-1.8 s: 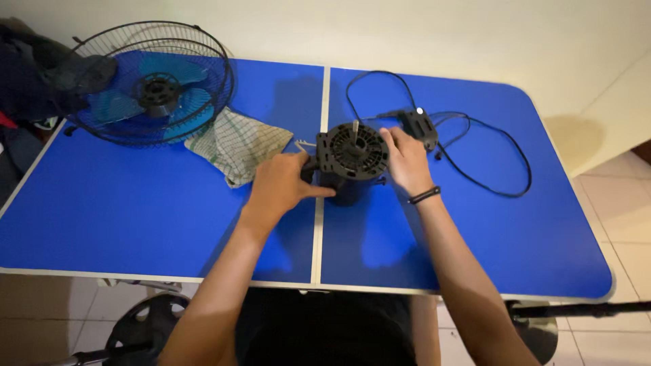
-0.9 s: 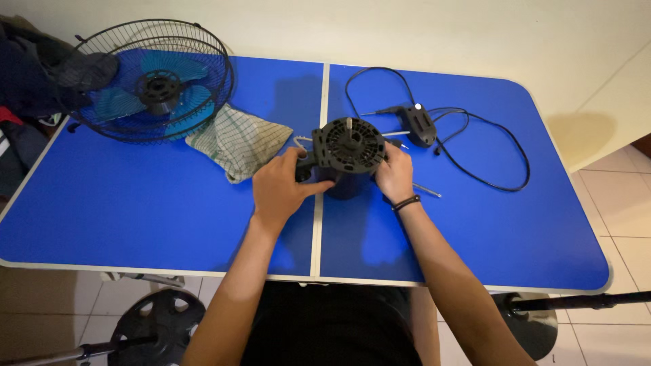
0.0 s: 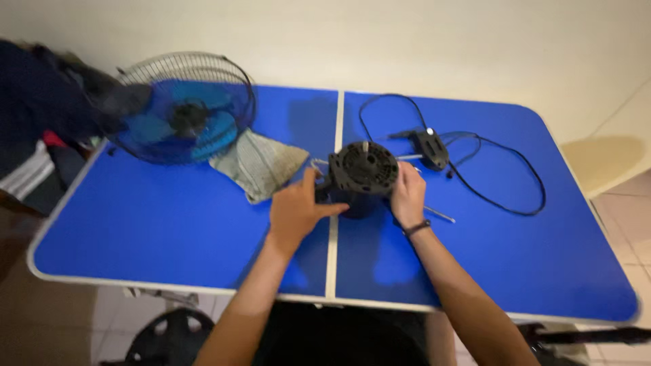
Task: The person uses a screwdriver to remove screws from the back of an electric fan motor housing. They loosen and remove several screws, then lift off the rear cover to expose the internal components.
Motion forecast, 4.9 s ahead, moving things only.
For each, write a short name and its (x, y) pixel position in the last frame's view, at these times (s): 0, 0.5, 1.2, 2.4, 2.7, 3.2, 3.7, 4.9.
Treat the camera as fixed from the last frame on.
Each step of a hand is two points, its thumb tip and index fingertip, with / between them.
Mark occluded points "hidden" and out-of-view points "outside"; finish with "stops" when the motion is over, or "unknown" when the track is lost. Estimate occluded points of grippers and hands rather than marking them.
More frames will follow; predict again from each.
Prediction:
black fan motor housing: (361, 179) (361, 183) (359, 195) (359, 193) (357, 193) (359, 192) (361, 192) (363, 182)
left hand: (347, 206)/(317, 175) (347, 209)/(321, 170) (341, 210)/(319, 173) (331, 196)/(309, 184) (331, 193)/(311, 185) (334, 195)/(313, 182) (336, 195)/(312, 183) (313, 190)/(289, 174)
right hand: (398, 166)/(392, 165) (396, 157)/(377, 150) (319, 180)/(328, 164) (295, 180)/(308, 177) (292, 187)/(311, 183) (287, 184)/(317, 182) (286, 176)/(318, 177) (380, 142)/(365, 144)

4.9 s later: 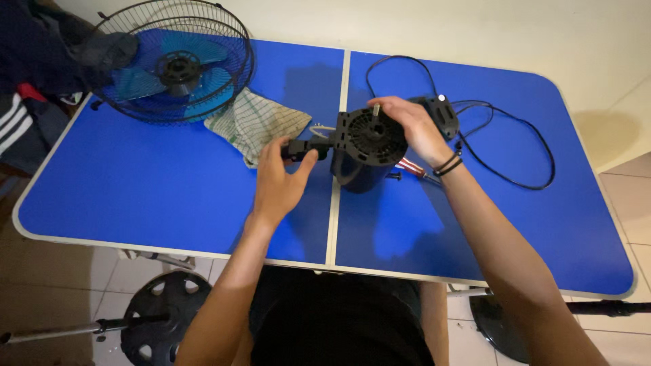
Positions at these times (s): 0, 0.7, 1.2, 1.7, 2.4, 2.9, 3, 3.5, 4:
black fan motor housing: (366, 148) (368, 161) stops
left hand: (313, 155)/(287, 137) (320, 124)/(305, 110) (328, 121)/(325, 149) (334, 117)/(338, 125) (346, 106)/(338, 110) (342, 109)/(324, 112) (339, 110)/(321, 111) (329, 108)/(321, 111) (332, 118)/(322, 117)
right hand: (388, 105)/(371, 107) (385, 118)/(392, 131) (362, 85)/(347, 120) (336, 118)/(342, 109) (430, 67)/(363, 95) (319, 155)/(330, 130) (317, 137)/(332, 124) (304, 111)/(340, 127) (308, 99)/(344, 118)

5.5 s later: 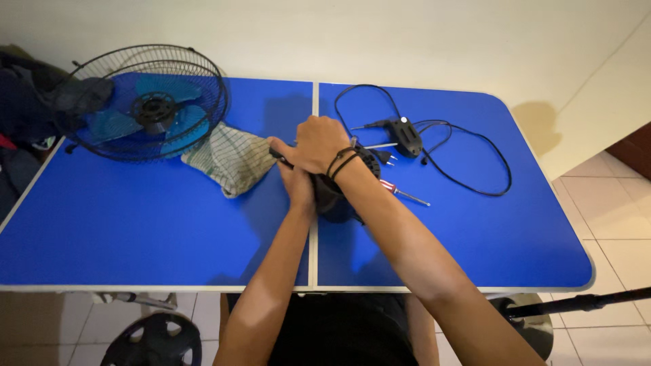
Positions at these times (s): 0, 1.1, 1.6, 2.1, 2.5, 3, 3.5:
left hand: (301, 151)/(294, 148) (303, 145)/(298, 145) (304, 147)/(293, 143) (305, 145)/(300, 144) (306, 143)/(300, 146) (310, 144)/(304, 147) (318, 139)/(313, 143)
right hand: (272, 144)/(310, 146) (274, 119)/(314, 142) (273, 136)/(309, 134) (309, 120)/(318, 129) (304, 113)/(331, 137) (312, 113)/(333, 136) (325, 103)/(339, 130)

